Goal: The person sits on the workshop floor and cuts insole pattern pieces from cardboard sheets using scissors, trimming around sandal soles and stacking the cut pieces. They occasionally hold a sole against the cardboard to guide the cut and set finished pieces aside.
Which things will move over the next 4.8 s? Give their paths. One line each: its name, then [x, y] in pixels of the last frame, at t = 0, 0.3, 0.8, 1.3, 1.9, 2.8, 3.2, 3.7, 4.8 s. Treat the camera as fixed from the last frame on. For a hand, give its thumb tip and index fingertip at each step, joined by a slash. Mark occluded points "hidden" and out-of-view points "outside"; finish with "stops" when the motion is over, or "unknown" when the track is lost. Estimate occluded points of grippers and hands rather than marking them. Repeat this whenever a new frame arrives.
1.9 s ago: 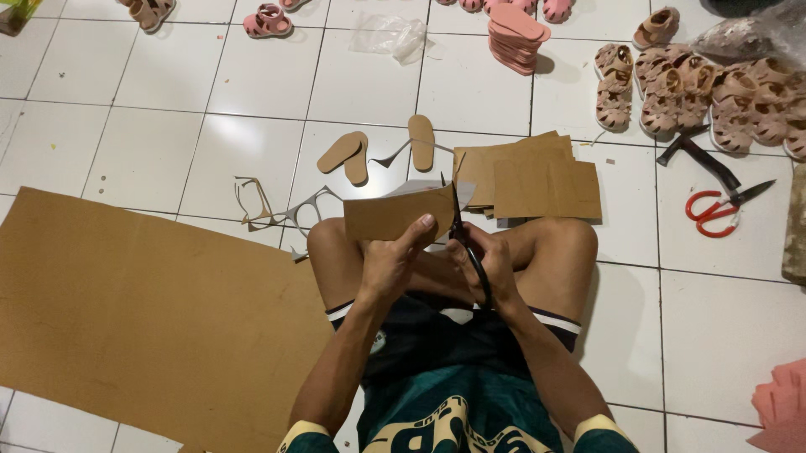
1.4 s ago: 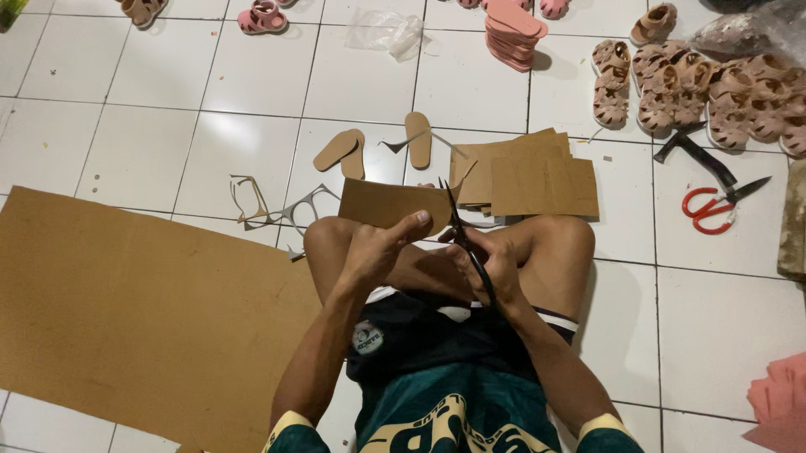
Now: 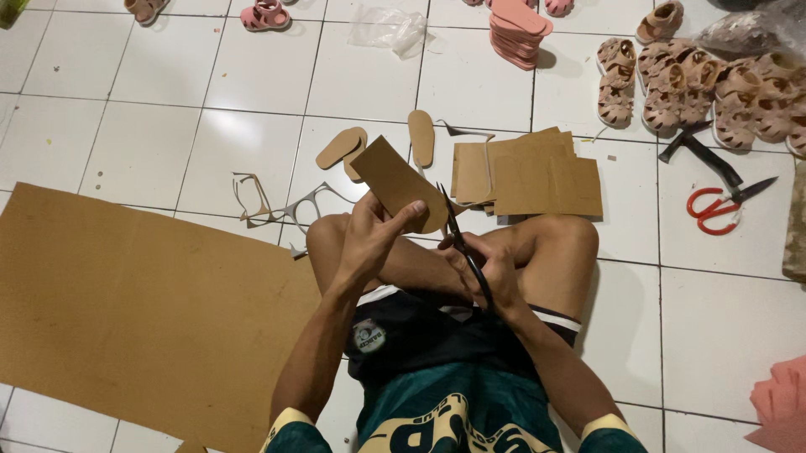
black scissors: [460, 243] [460, 242] [462, 247] [464, 246] [466, 246] [469, 248] [474, 254] [478, 252] [477, 246]
cardboard insole piece: [399, 185] [408, 192] [410, 191] [414, 182] [424, 193] [433, 208] [437, 212] [445, 230] [451, 250]
left hand: [421, 206]/[418, 193] [426, 212]/[427, 205] [426, 212]/[424, 200] [421, 191]/[417, 171] [428, 202]/[426, 178] [427, 204]/[427, 183] [430, 209]/[432, 191] [437, 203]/[437, 188] [447, 223]/[451, 212]
right hand: [443, 250]/[445, 246] [445, 251]/[447, 244] [446, 255]/[446, 247] [447, 252]/[450, 240] [448, 252]/[449, 236] [451, 251]/[450, 228] [466, 258]/[454, 234] [459, 252]/[455, 235] [456, 247]/[453, 229]

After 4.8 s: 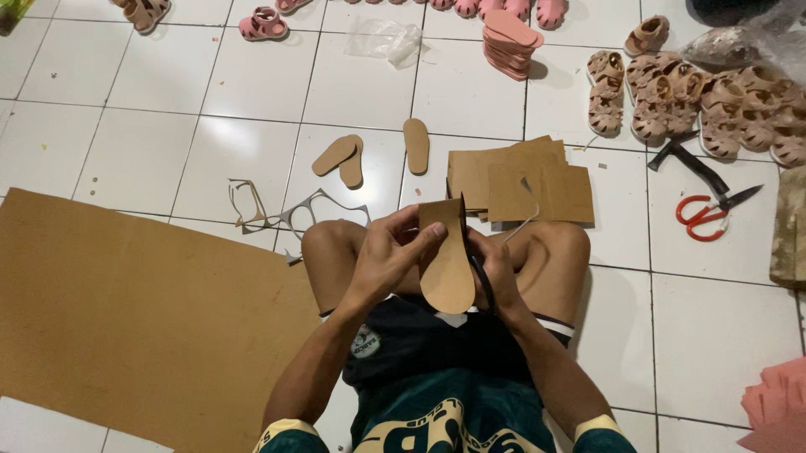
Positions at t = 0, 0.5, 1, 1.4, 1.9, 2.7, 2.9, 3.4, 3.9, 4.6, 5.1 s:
black scissors: [471, 252] [465, 249] [463, 253] [456, 236] [444, 233] [451, 232] [452, 231] [450, 234] stops
cardboard insole piece: [446, 255] [435, 260] [423, 260] [412, 224] [397, 218] [398, 224] [396, 223] [395, 217] [392, 219] [388, 215] [387, 213]
left hand: [442, 228]/[445, 218] [438, 232]/[442, 229] [435, 233]/[439, 226] [423, 225]/[409, 184] [414, 206]/[399, 180] [419, 217]/[405, 187] [419, 218]/[406, 186] [413, 210]/[409, 184] [410, 214]/[409, 191] [414, 212]/[415, 195] [412, 215]/[415, 207]
right hand: [451, 252]/[447, 235] [454, 257]/[455, 247] [451, 264]/[454, 253] [441, 238]/[439, 237] [432, 236]/[427, 223] [436, 237]/[432, 232] [437, 239]/[433, 227] [434, 237]/[432, 229] [437, 239]/[435, 236] [429, 239]/[431, 238] [434, 247]/[433, 240]

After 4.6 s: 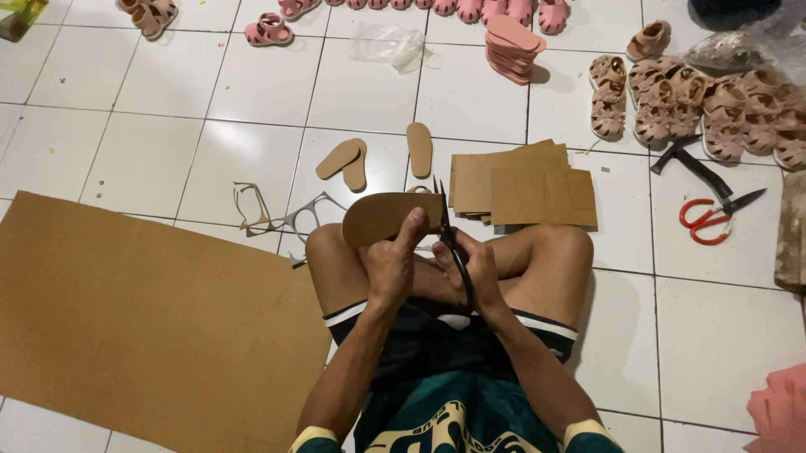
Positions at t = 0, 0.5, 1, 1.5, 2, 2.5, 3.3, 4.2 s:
black scissors: [451, 239] [453, 241] [454, 244] [455, 248] [454, 251] [454, 251] [467, 246] [492, 218]
cardboard insole piece: [392, 218] [390, 216] [389, 208] [387, 202] [386, 195] [387, 190] [381, 193] [437, 237]
left hand: [417, 214]/[419, 198] [416, 217]/[419, 209] [416, 215]/[416, 212] [420, 215]/[412, 222] [417, 214]/[411, 203] [415, 211]/[414, 192] [402, 207]/[408, 203] [433, 254]/[425, 222]
right hand: [433, 241]/[434, 240] [437, 249]/[436, 243] [437, 253]/[435, 244] [439, 256]/[439, 251] [438, 260]/[439, 258] [439, 260]/[442, 257] [457, 255]/[449, 246] [465, 225]/[463, 212]

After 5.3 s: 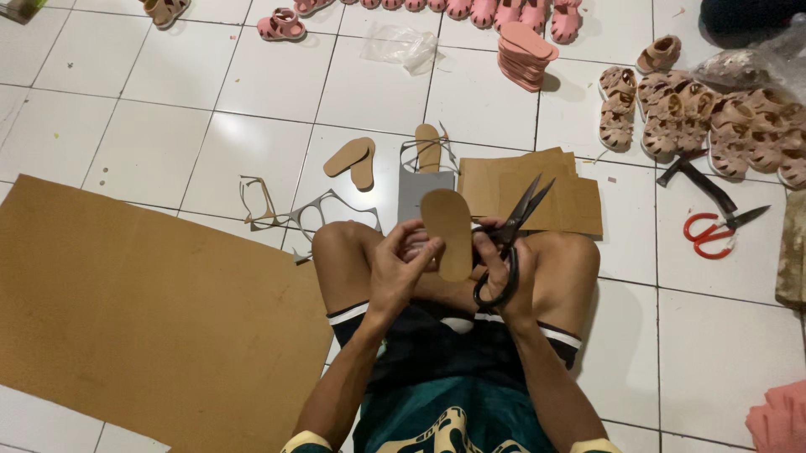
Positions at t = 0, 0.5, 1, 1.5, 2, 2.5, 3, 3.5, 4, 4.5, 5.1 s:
black scissors: [508, 235] [489, 224] [446, 218] [532, 231] [534, 265] [518, 280] [522, 285] [520, 282] [556, 265] [565, 267] [490, 274]
cardboard insole piece: [447, 234] [367, 181] [382, 187] [392, 190] [441, 143] stops
grey-backed cardboard sheet: [417, 198] [417, 198] [417, 198] [490, 193] [512, 215] [487, 225] [491, 230] [480, 229] [491, 226] [500, 224] [447, 163]
left hand: [437, 241]/[429, 221] [367, 184]/[355, 175] [389, 184]/[375, 173] [397, 186]/[387, 173] [504, 206]/[467, 165] [455, 196]/[451, 186] [449, 201]/[444, 190] [436, 206]/[464, 201] [461, 235]/[461, 229] [458, 236]/[459, 228] [422, 185]/[418, 167]
right hand: [479, 240]/[480, 226] [454, 210]/[469, 203] [420, 211]/[445, 188] [496, 206]/[518, 201] [502, 250]/[517, 250] [489, 265]/[501, 267] [493, 272]/[507, 272] [495, 285]/[502, 273] [525, 245]/[547, 249] [533, 249]/[558, 254] [471, 271]/[479, 252]

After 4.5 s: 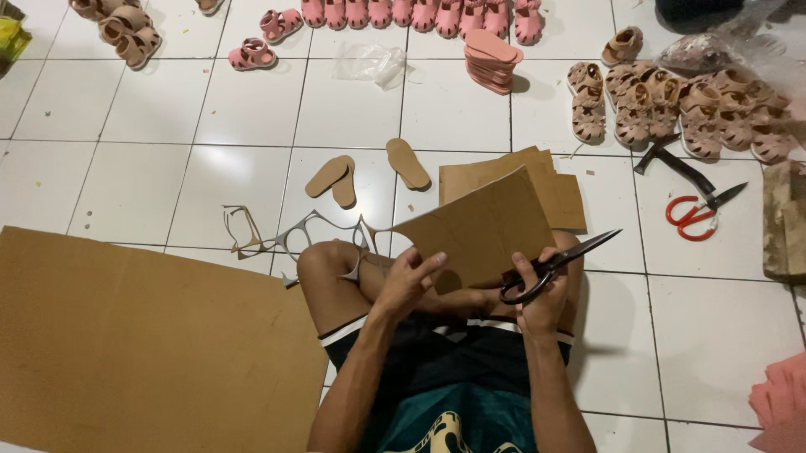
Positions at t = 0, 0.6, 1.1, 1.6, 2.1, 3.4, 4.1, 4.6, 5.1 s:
black scissors: [550, 266] [478, 279] [453, 284] [454, 265] [455, 267] [452, 267] [452, 270] [457, 272] [460, 279]
grey-backed cardboard sheet: [479, 230] [421, 175] [426, 175] [438, 179] [436, 182] [443, 209] [439, 215] [444, 227] [447, 231]
left hand: [442, 246]/[443, 236] [401, 198]/[397, 181] [400, 202]/[391, 181] [404, 213]/[396, 191] [404, 215]/[393, 190] [410, 230]/[404, 210] [403, 214]/[399, 204] [414, 223]/[410, 223] [412, 214]/[407, 229]
right hand: [517, 251]/[542, 253] [459, 278]/[466, 258] [436, 282]/[431, 269] [435, 268]/[433, 255] [439, 269]/[438, 260] [438, 273]/[442, 261] [443, 279]/[443, 266] [448, 278]/[448, 269] [454, 284]/[449, 267]

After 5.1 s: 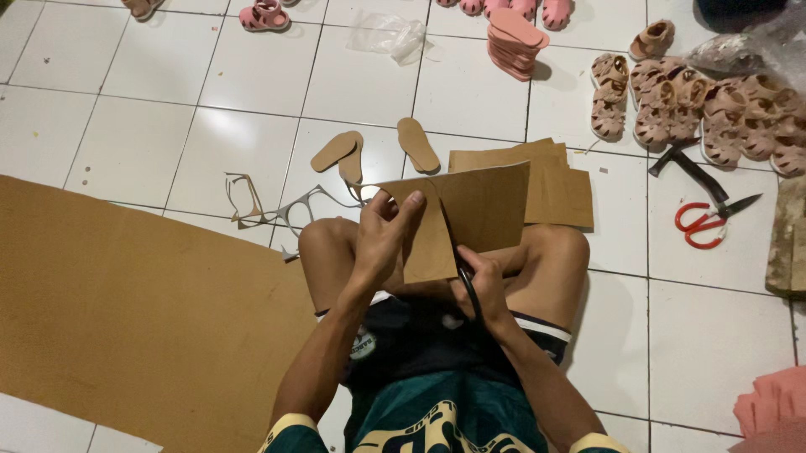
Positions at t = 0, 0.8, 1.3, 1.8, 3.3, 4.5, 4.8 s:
black scissors: [461, 267] [464, 264] [467, 259] [467, 259] [445, 240] stops
grey-backed cardboard sheet: [453, 218] [459, 230] [446, 250] [435, 265] [386, 225] [384, 222] [381, 216]
left hand: [420, 197]/[413, 212] [428, 209]/[430, 212] [435, 225]/[434, 228] [439, 232]/[436, 239] [412, 210]/[399, 183] [410, 216]/[402, 184] [405, 212]/[402, 184]
right hand: [455, 272]/[451, 254] [445, 264]/[445, 250] [452, 257]/[448, 250] [454, 262]/[454, 251] [429, 245]/[431, 253] [430, 245]/[429, 240] [430, 243]/[431, 248]

